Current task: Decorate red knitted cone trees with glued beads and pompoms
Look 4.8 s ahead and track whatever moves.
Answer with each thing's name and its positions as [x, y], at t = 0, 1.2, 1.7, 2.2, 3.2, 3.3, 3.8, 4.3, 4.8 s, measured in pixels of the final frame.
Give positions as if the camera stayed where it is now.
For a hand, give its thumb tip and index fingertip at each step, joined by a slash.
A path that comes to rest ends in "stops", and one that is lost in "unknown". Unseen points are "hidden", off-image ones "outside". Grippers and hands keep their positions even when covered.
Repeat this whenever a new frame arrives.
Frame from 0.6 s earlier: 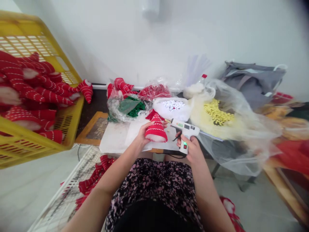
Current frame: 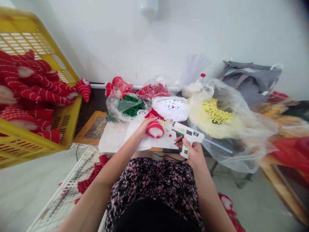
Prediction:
white hot glue gun: [188, 135] [181, 143] [180, 143] [185, 139] [179, 140] [184, 140] [181, 138] [181, 138] [179, 137]
left hand: [157, 118]/[157, 118] [156, 119]/[156, 112] stops
right hand: [182, 138]/[178, 138] [175, 146]/[173, 151] [173, 146]/[172, 149] [179, 142]/[177, 146] [173, 143]/[174, 146] [177, 142]/[176, 145] [176, 139]/[173, 149] [176, 140]/[174, 150] [174, 139]/[172, 149]

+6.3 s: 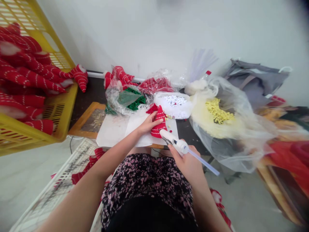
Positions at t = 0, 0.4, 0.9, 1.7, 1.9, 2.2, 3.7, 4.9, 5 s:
white hot glue gun: [175, 142] [174, 143] [188, 137] [180, 132] [180, 132] [182, 134] [183, 128] [183, 125] [183, 125]
left hand: [164, 120]/[164, 113] [163, 120]/[164, 113] [163, 119]/[164, 113] [160, 116]/[162, 112] [160, 117]/[163, 112] [159, 116]/[161, 112] [157, 117]/[162, 111] stops
right hand: [170, 144]/[172, 150] [170, 144]/[172, 148] [181, 140]/[180, 140] [173, 136]/[174, 133] [173, 136]/[173, 135] [176, 138]/[177, 139] [176, 133]/[174, 133] [175, 128]/[173, 130] [175, 127]/[173, 130]

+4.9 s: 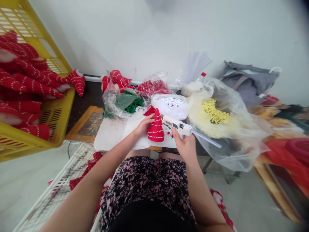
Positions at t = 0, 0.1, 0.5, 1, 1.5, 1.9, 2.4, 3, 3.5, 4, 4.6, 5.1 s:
red knitted cone tree: [156, 128] [156, 128] [155, 128] [150, 121] [152, 109] [152, 112] [152, 112] [152, 112] [152, 113] [146, 107] [149, 111] [150, 112]
white hot glue gun: [178, 126] [178, 126] [177, 127] [186, 136] [180, 138] [178, 138] stops
left hand: [155, 121]/[159, 115] [155, 121]/[160, 115] [155, 121]/[159, 114] [147, 114]/[151, 108] [151, 102]/[153, 95] [150, 105]/[154, 99] [150, 106]/[156, 99] [150, 105]/[155, 99] [151, 107]/[155, 100] [142, 101]/[146, 95] [147, 104]/[151, 97] [149, 105]/[153, 98]
right hand: [172, 129]/[170, 132] [172, 129]/[170, 132] [171, 130]/[170, 132] [181, 136]/[182, 141] [182, 136]/[188, 142] [185, 121]/[183, 121] [178, 118]/[176, 118] [172, 121]/[170, 121] [156, 118]/[151, 116] [161, 116]/[159, 118] [158, 119]/[156, 119] [157, 106]/[157, 105]

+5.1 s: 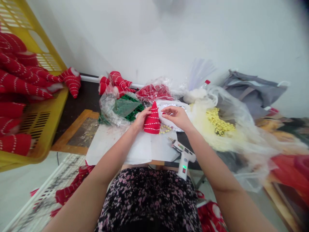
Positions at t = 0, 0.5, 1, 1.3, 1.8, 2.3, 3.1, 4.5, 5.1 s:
small white pompom: hidden hidden hidden [175, 113] [155, 122] [153, 118] [150, 118] hidden [158, 125]
small yellow pompom: hidden hidden hidden hidden hidden hidden [160, 118] [152, 123] [149, 125]
right hand: [161, 115]/[161, 113] [157, 113]/[154, 115] [175, 119]/[171, 119] [176, 113]/[174, 113] [156, 123]/[155, 125] [163, 132]/[161, 132] [157, 119]/[159, 117] [158, 115]/[155, 116] [158, 115]/[156, 117]

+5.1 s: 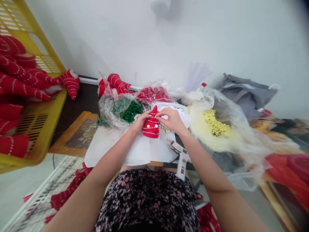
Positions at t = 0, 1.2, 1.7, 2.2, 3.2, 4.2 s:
red knitted cone tree: [152, 124] [145, 118] [137, 118] [143, 119] [149, 123] [148, 123]
small white pompom: [156, 126] [144, 118] [133, 117] [143, 119] [150, 123] [148, 124]
small yellow pompom: [148, 126] [137, 120] [128, 119] [135, 121] [143, 124] [141, 124]
small yellow pompom: [155, 116] [146, 107] [136, 105] [145, 109] [153, 113] [152, 113]
small green pompom: hidden hidden hidden [155, 121] [164, 115] [167, 117]
left hand: [151, 116]/[155, 109] [142, 109]/[149, 103] [134, 106]/[144, 102] [141, 110]/[149, 106] [148, 115]/[154, 109] [148, 114]/[155, 109]
right hand: [156, 117]/[155, 118] [160, 108]/[155, 108] unknown

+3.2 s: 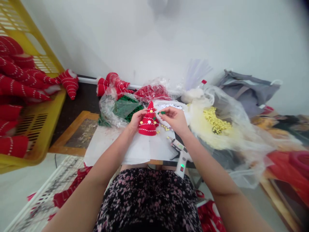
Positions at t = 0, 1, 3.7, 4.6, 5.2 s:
white hot glue gun: [182, 153] [182, 153] [202, 155] [197, 160] [195, 157]
red knitted cone tree: hidden hidden [45, 108] [102, 132] [154, 127]
left hand: [147, 113]/[153, 107] [146, 113]/[154, 108] [71, 107]/[74, 110] [93, 130]/[90, 118] [153, 118]/[158, 116]
right hand: [157, 115]/[158, 114] [166, 119]/[162, 118] [192, 166]/[196, 167] [187, 172]/[190, 167] [189, 166]/[185, 164]

